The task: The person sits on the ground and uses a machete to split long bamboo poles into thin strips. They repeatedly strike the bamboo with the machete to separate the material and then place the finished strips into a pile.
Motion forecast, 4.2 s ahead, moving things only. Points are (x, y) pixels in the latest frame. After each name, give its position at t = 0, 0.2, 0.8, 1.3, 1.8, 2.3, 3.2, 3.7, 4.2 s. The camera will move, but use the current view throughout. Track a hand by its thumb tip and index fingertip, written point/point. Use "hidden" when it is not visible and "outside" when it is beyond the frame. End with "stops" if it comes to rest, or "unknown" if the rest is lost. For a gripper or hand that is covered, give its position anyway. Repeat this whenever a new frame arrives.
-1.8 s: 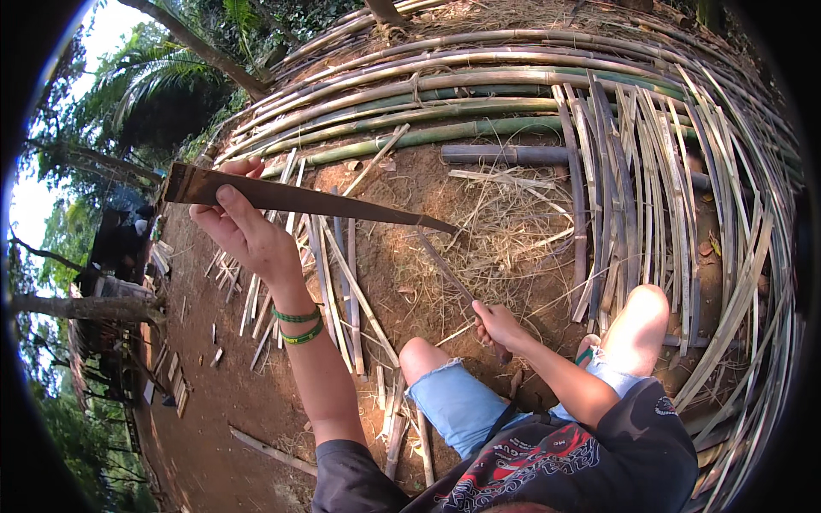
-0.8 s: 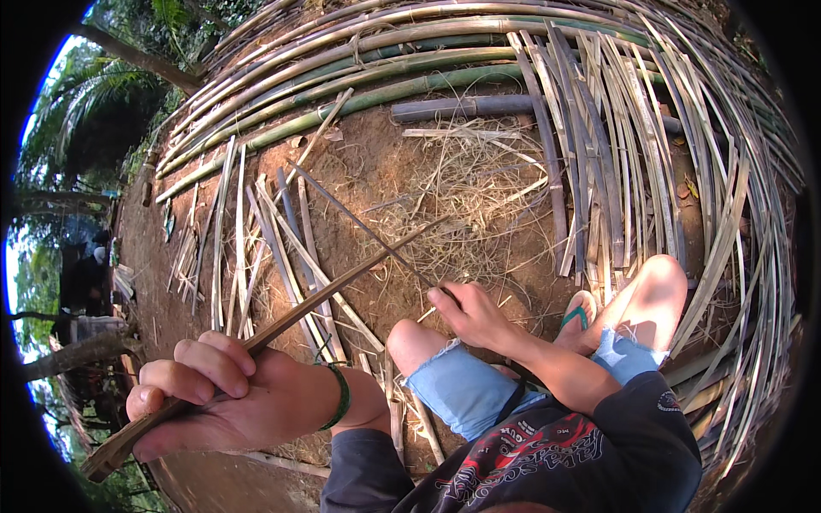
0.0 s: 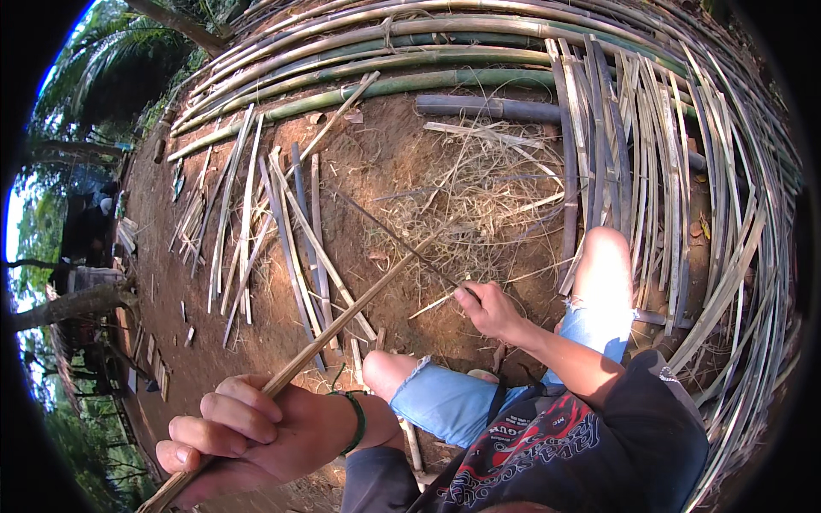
dark bamboo slat: (321, 341) (335, 336) (356, 267) (336, 214) (314, 187) (388, 275) (383, 264) (393, 266) (382, 269)
machete: (410, 250) (427, 238) (470, 237) (470, 237) (475, 246) (388, 240) (451, 240) (479, 245) (470, 253)
left hand: (186, 500)/(193, 456) outside/(204, 469) (146, 470)/(153, 390) (62, 310)/(117, 228) (57, 197)/(117, 156) outside/(183, 410) (142, 504)/(179, 413) outside/(190, 429) (148, 504)/(175, 422)
right hand: (459, 286)/(472, 303) (466, 277)/(480, 296) (479, 260)/(489, 280) (478, 255)/(491, 273) (479, 267)/(492, 289) (459, 304)/(477, 305) (480, 293)/(489, 297) (491, 278)/(500, 282) (486, 281)/(496, 284)

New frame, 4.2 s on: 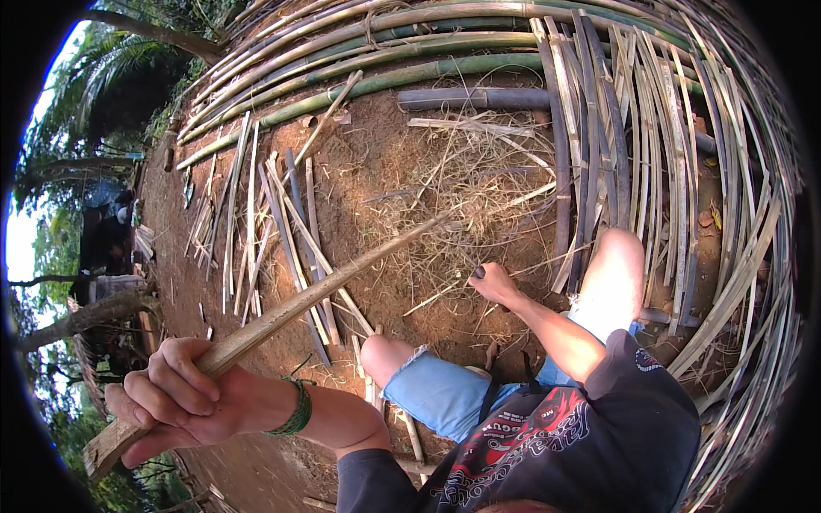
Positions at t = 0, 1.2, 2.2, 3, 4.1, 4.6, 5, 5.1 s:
dark bamboo slat: (295, 305) (315, 368) (339, 383) (344, 365) (317, 358) (313, 350) stops
machete: (459, 249) (337, 317) (357, 292) (407, 271) (415, 289) (467, 234) (459, 230) (440, 244)
left hand: (129, 468)/(142, 420) outside/(203, 477) outside outside outside/(208, 478) outside/(202, 469) stops
right hand: (475, 277)/(486, 281) (434, 346)/(451, 351) (437, 361)/(455, 368) (457, 319)/(473, 330) (468, 304)/(483, 311) (484, 257)/(500, 274) (478, 252)/(495, 269) (472, 263)/(488, 276)

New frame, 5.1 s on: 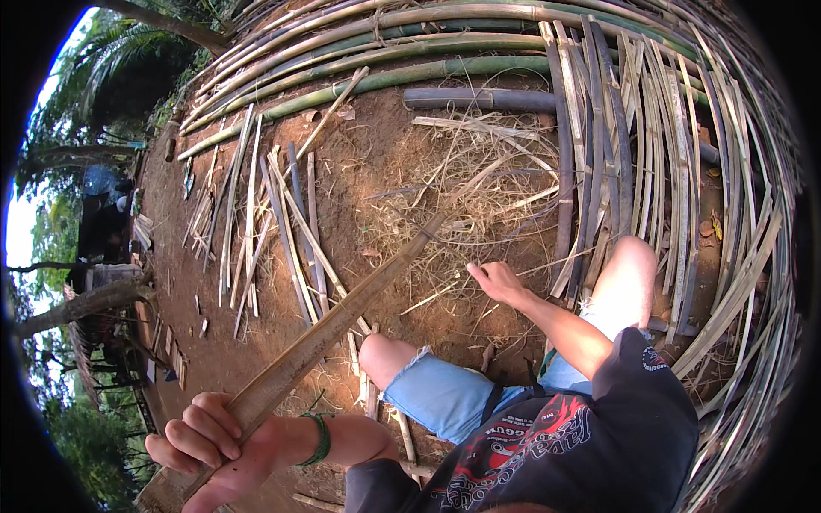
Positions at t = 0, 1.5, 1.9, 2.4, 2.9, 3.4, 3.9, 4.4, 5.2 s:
dark bamboo slat: (312, 345) (295, 319) (297, 308) (298, 313) (291, 295) (284, 291) (271, 271) (183, 291) (351, 101)
machete: (443, 242) (456, 230) (476, 223) (459, 236) (467, 227) (466, 233) (474, 229) (340, 141) outside
left hand: outside/(192, 461) (154, 502)/(164, 423) (137, 482)/(154, 411) (147, 488)/(160, 420) (123, 452)/(142, 385) (113, 434)/(135, 371) (87, 391)/(117, 330) (50, 299)/(113, 245) (353, 286)/(357, 294)
right hand: (474, 263)/(489, 277) (469, 265)/(485, 284) (480, 253)/(493, 270) (479, 254)/(498, 275) (477, 244)/(493, 264) (483, 259)/(495, 280) (489, 251)/(502, 273) (373, 233)/(387, 217) outside

